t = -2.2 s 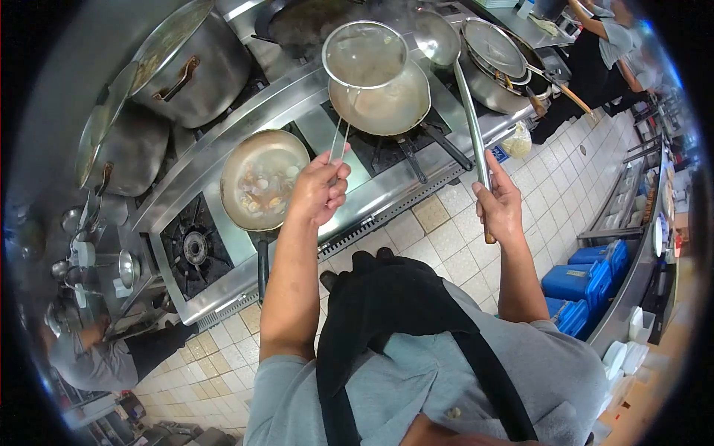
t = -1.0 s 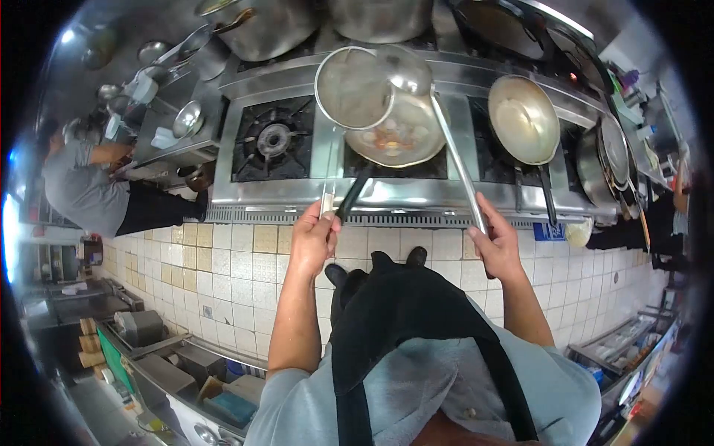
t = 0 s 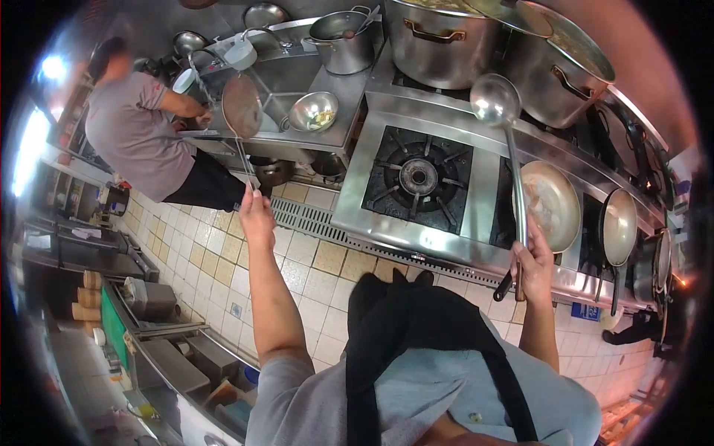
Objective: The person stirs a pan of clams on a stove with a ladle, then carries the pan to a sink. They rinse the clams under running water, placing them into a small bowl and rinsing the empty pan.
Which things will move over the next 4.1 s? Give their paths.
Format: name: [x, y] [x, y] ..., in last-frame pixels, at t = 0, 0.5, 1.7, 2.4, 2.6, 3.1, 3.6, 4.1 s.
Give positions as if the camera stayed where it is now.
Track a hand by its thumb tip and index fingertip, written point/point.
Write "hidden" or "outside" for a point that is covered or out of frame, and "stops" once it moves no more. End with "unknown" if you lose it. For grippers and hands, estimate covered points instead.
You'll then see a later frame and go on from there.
round mesh strainer: [242, 109] [256, 147] hidden hidden hidden hidden hidden hidden
long steel ladle: [514, 162] [498, 131] [550, 234] [580, 267] [581, 261] [582, 244] [605, 242] [622, 278]
left hand: [259, 193]/[255, 181] [257, 154]/[254, 143] [305, 161]/[309, 160] [423, 253]/[425, 248] [453, 272]/[456, 266] [518, 269]/[515, 269] [495, 257]/[497, 272] [493, 259]/[496, 274]
right hand: [519, 247]/[528, 219] [481, 217]/[503, 194] [511, 302]/[533, 287] [544, 322]/[563, 309] [549, 316]/[567, 302] [566, 304]/[578, 290] [585, 305]/[589, 293] [615, 316]/[608, 305]

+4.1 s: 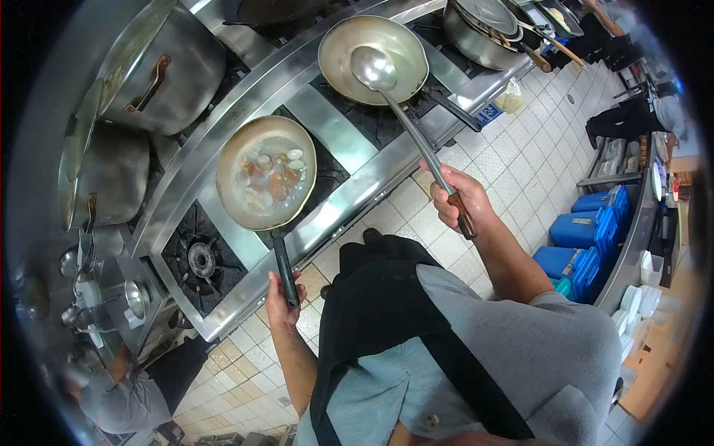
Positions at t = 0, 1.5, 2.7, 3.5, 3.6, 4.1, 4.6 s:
long steel ladle: [405, 120] [422, 93] [128, 314] [238, 164] [290, 139] [334, 130] [342, 131]
left hand: [268, 273]/[288, 273] [268, 287]/[288, 282] [272, 389]/[278, 386] [239, 340]/[248, 336] [244, 328]/[253, 323] [270, 283]/[290, 277] [274, 307]/[288, 304]
right hand: [447, 169]/[425, 166] [455, 133]/[449, 136] [146, 336]/[143, 327] [277, 261]/[274, 226] [314, 231]/[319, 193] [373, 187]/[370, 169] [449, 116]/[455, 105]

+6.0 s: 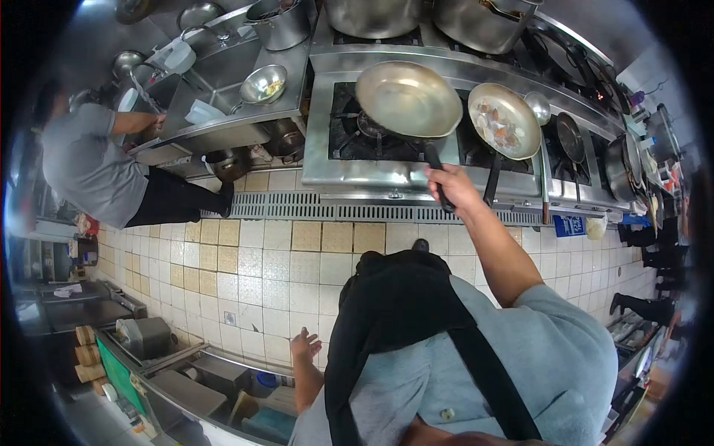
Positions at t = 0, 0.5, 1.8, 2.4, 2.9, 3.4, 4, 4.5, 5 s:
frying pan with black handle: [504, 120] [504, 120] [352, 72] [190, 82] [200, 83] [208, 82] [222, 84] stops
empty frying pan with black handle: [408, 100] [384, 105] stops
cut white plastic jug: [204, 113] [204, 113] [204, 113] [204, 113] [204, 113] [204, 113] [204, 122] [209, 130] [209, 130]
curved chrome faucet: hidden hidden hidden hidden [206, 31] [206, 31] [206, 31] [219, 34] [222, 31]
left hand: [303, 327]/[308, 330] [327, 336]/[323, 334] [255, 310]/[260, 315] [240, 291]/[246, 294] [239, 291]/[239, 289] [154, 132]/[157, 132] [197, 123]/[197, 120] [173, 46]/[175, 42] [189, 35]/[197, 32]
right hand: [428, 171]/[428, 175] [402, 172]/[401, 180] [354, 159]/[355, 166] [208, 123]/[215, 125] [210, 111]/[214, 111] [222, 107]/[224, 107] [234, 103]/[243, 106] [230, 31]/[236, 39] [228, 37]/[233, 34]

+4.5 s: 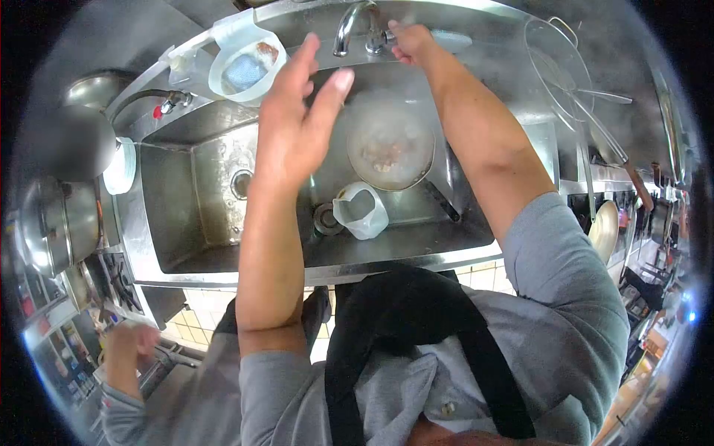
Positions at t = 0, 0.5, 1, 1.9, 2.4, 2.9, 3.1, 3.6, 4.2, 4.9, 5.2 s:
curved chrome faucet: [357, 19] [421, 33] [416, 38] stops
handful of clams: hidden hidden hidden hidden hidden hidden hidden hidden [378, 160] [402, 166] [386, 150]
left hand: [348, 85]/[314, 52] [438, 71]/[417, 42] [328, 225]/[321, 211] [334, 248]/[331, 240] [333, 248]/[329, 241] [331, 246]/[328, 241] [331, 247]/[328, 241] [332, 247]/[329, 241] [332, 247]/[329, 242] [329, 247]/[325, 240] [371, 172]/[364, 161]
right hand: [389, 21]/[394, 39] [397, 38]/[395, 30] [384, 133]/[382, 127] [437, 209]/[439, 203] [444, 202]/[445, 198] [382, 142]/[379, 140] [381, 149]/[386, 141] [383, 184]/[387, 171] [371, 170]/[379, 144] [391, 167]/[398, 162] [380, 154]/[382, 157]

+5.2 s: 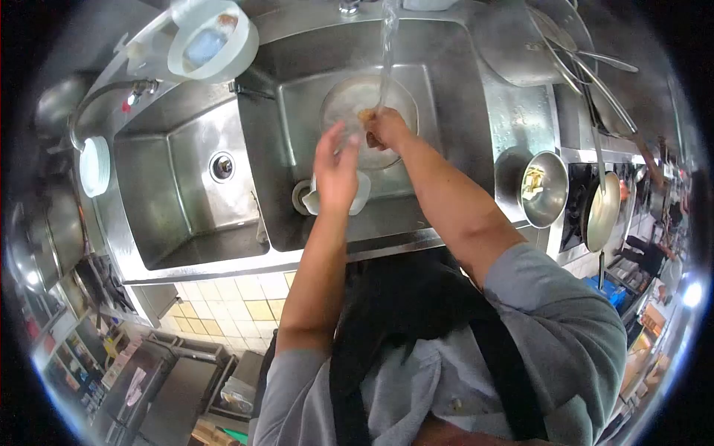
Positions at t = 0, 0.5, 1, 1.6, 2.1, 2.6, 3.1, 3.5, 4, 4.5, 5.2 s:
handful of clams: [368, 117] [379, 109] [384, 101] [382, 88] [508, 164] [540, 193] stops
handful of clams: hidden hidden hidden hidden hidden [357, 121] [364, 133] [370, 138] [369, 140] [369, 137] [380, 100]
left hand: [350, 140]/[342, 129] [365, 85]/[367, 78] [389, 85]/[373, 71] [384, 73]/[376, 67] [380, 117]/[380, 115] [295, 227]/[289, 215] [298, 234]/[293, 225] [298, 234]/[293, 227] [300, 235]/[297, 228] [297, 233]/[295, 227] [364, 80]/[374, 74]
right hand: [362, 121]/[364, 124] [386, 99]/[387, 83] [387, 95]/[383, 83] [384, 90]/[380, 75] [509, 144]/[509, 134] [454, 142]/[466, 117] [355, 153]/[359, 128] [368, 148]/[374, 136] [362, 157]/[364, 139] [359, 146]/[365, 134] [384, 90]/[382, 79]

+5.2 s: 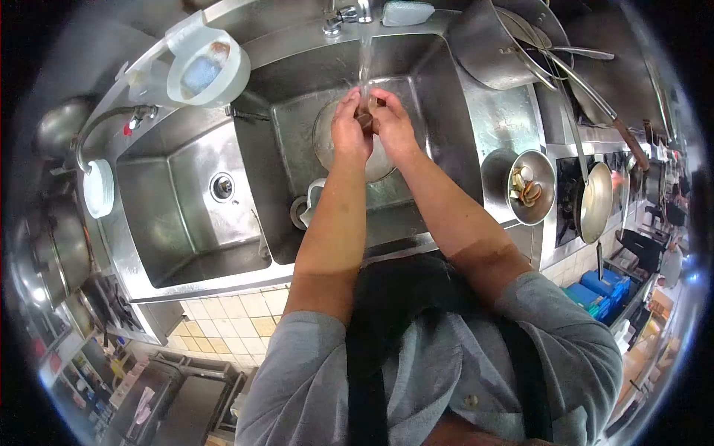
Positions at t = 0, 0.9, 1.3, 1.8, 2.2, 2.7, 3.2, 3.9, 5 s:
handful of clams: [365, 116] [370, 105] [353, 94] [372, 97] [359, 84] [372, 89] [520, 140] [539, 174] hidden
left hand: [350, 98]/[358, 92] [369, 97]/[363, 87] [351, 93]/[343, 82] [357, 91]/[356, 84] [342, 84]/[343, 71] [346, 75]/[362, 64] [507, 135]/[510, 126] [312, 202]/[312, 190] [288, 247]/[282, 242]
right hand: [368, 106]/[367, 95] [371, 114]/[378, 93] [363, 108]/[369, 80] [370, 104]/[376, 81] [356, 89]/[359, 73] [386, 76]/[378, 61] [520, 141]/[520, 131] [439, 152]/[444, 125] [357, 15]/[363, 1]

